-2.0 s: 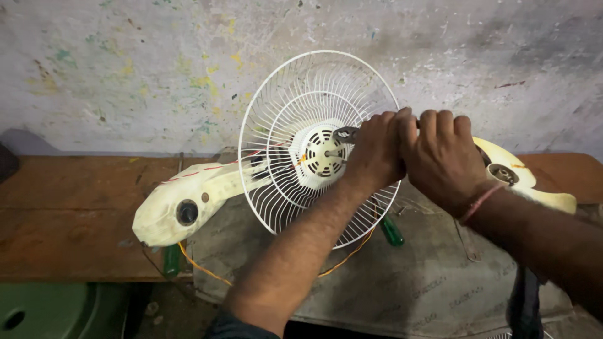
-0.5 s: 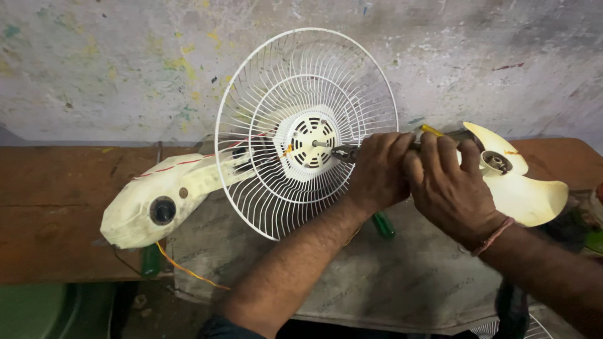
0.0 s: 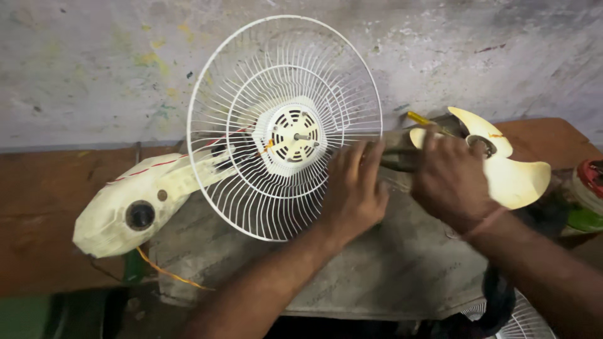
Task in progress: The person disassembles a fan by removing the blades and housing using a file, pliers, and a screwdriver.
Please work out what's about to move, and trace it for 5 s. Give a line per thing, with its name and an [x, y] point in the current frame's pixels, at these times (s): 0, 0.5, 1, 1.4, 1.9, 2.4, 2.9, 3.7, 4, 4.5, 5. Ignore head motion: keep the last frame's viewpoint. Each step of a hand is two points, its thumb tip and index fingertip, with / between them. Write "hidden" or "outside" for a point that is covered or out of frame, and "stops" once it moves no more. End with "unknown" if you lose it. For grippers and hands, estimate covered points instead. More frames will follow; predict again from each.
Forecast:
metal pliers with dark handles: [398, 158] [427, 193] [413, 213] stops
green-handled screwdriver: [364, 210] [364, 210] [368, 203] [371, 198] [406, 218] [380, 154] [357, 158] [351, 152] stops
left hand: [378, 185]/[378, 144] [372, 238]/[373, 230] [377, 238]/[384, 231] [248, 53]/[213, 4] [224, 50]/[213, 39] [338, 179]/[340, 173] [333, 158]/[326, 148] [331, 154]/[326, 146] stops
right hand: [425, 164]/[435, 126] [439, 221]/[454, 217] [421, 235]/[435, 218] [355, 222]/[370, 213] [400, 248]/[415, 238] [396, 189]/[397, 169] [378, 183]/[382, 164] [377, 179]/[375, 158] [379, 179]/[372, 157] [380, 184]/[368, 156] [380, 184]/[373, 158]

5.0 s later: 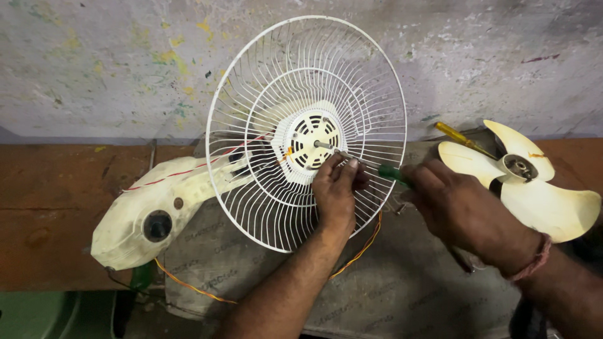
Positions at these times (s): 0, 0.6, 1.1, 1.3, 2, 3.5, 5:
green-handled screwdriver: [381, 169] [380, 163] [382, 159] [383, 163] [390, 122] [357, 185] [346, 174]
left hand: [353, 162]/[351, 156] [352, 161]/[348, 152] [358, 166]/[345, 152] [360, 166]/[345, 152] [368, 171]/[351, 156] [327, 173]/[337, 175] [326, 174]/[331, 162]
right hand: [407, 202]/[402, 173] [399, 175]/[408, 165] [391, 174]/[405, 167] [390, 167]/[408, 170] [390, 139]/[406, 134] [375, 209]/[371, 198] [366, 205]/[353, 181]

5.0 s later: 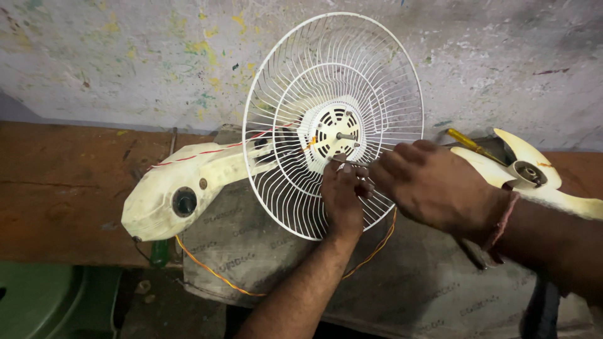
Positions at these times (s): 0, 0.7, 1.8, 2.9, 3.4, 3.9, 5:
metal pliers with dark handles: [471, 252] [471, 252] [471, 252] [471, 252] [455, 211] [495, 205] [371, 178]
green-handled screwdriver: [366, 167] [354, 162] [356, 165] hidden [443, 249] stops
left hand: [345, 166]/[349, 156] [364, 187]/[358, 169] [299, 219]/[291, 178] [304, 216]/[293, 180] [301, 218]/[291, 187] [283, 232]/[249, 206] [360, 179]/[370, 178]
right hand: [387, 194]/[375, 171] [378, 193]/[374, 164] [387, 207]/[382, 183] [447, 227]/[445, 203] [456, 242]/[469, 225] [499, 241]/[485, 241] [401, 202]/[398, 167]

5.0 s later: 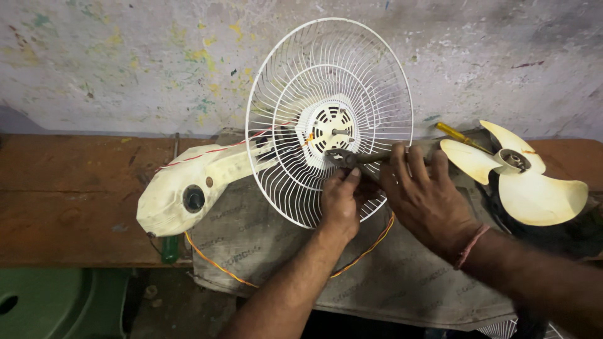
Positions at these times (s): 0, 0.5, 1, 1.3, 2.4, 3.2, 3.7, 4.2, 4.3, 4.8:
metal pliers with dark handles: [363, 160] [367, 157] [341, 153] [338, 155] [346, 153] [345, 157] [344, 154] [339, 157] [339, 157] [473, 212]
left hand: [356, 171]/[365, 170] [379, 198]/[361, 169] [401, 165]/[395, 142] [391, 176]/[394, 156] [417, 162]/[410, 143] [405, 155]/[399, 133] [413, 159]/[405, 138] [391, 186]/[408, 151] [392, 185]/[408, 148] [178, 152]/[172, 135]
right hand: [395, 190]/[390, 156] [401, 169]/[400, 136] [402, 170]/[409, 149] [400, 184]/[408, 172] [417, 164]/[423, 150] [413, 176]/[411, 135] [411, 158]/[415, 145] [400, 184]/[412, 170] [397, 184]/[407, 174] [479, 238]/[489, 225]

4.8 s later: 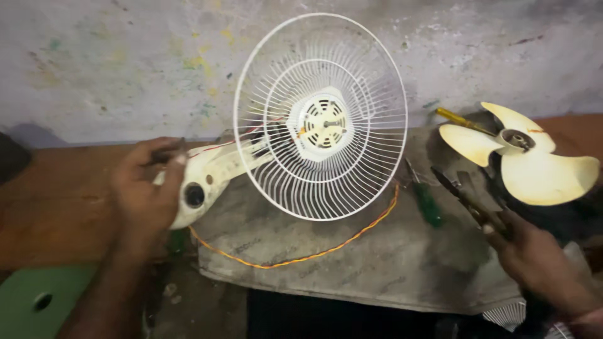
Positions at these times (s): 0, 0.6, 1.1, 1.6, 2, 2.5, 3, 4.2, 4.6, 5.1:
metal pliers with dark handles: [471, 202] [452, 197] [471, 205] [496, 214] stops
cream three-blade fan propeller: [515, 140] [515, 140] [515, 140] [515, 140] [535, 145] [531, 151] [569, 109] [454, 141] stops
small metal screw: hidden [407, 188] [458, 185] [513, 182] [493, 198] hidden hidden [479, 148] stops
left hand: [181, 157]/[175, 141] [301, 258]/[303, 241] [353, 265]/[357, 250] [432, 228]/[438, 212] [522, 153]/[538, 122] [518, 160]/[540, 139] [586, 136]/[553, 81] [478, 155]/[438, 119] stops
right hand: [482, 228]/[494, 215] [453, 233]/[478, 212] [410, 196]/[395, 182] [515, 183]/[513, 181] [492, 203]/[494, 196] [489, 205]/[493, 203] [523, 224]/[525, 210] [475, 152]/[486, 147] [478, 148]/[487, 142] [475, 145]/[487, 150]

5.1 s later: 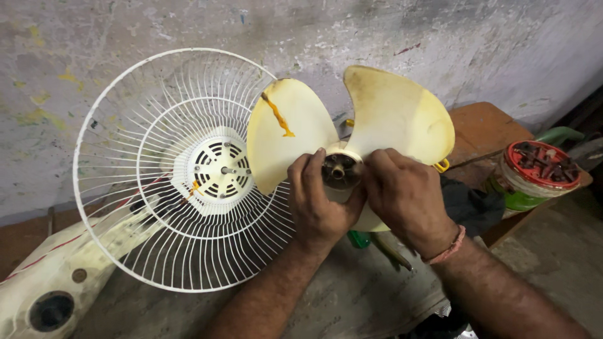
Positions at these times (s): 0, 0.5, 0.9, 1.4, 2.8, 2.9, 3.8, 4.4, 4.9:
left hand: [365, 176]/[321, 151] [367, 179]/[325, 151] [368, 181]/[325, 152] [369, 182]/[325, 152] [369, 184]/[326, 154] [368, 185]/[327, 155] [369, 186]/[327, 156] [367, 184]/[336, 153] [367, 185]/[331, 144]
right hand: [360, 168]/[373, 172] [362, 170]/[375, 172] [365, 172]/[373, 168] [365, 172]/[375, 170] [365, 174]/[372, 168] [367, 172]/[377, 169] [367, 180]/[373, 168] [384, 185]/[390, 183] [393, 211]/[390, 209]

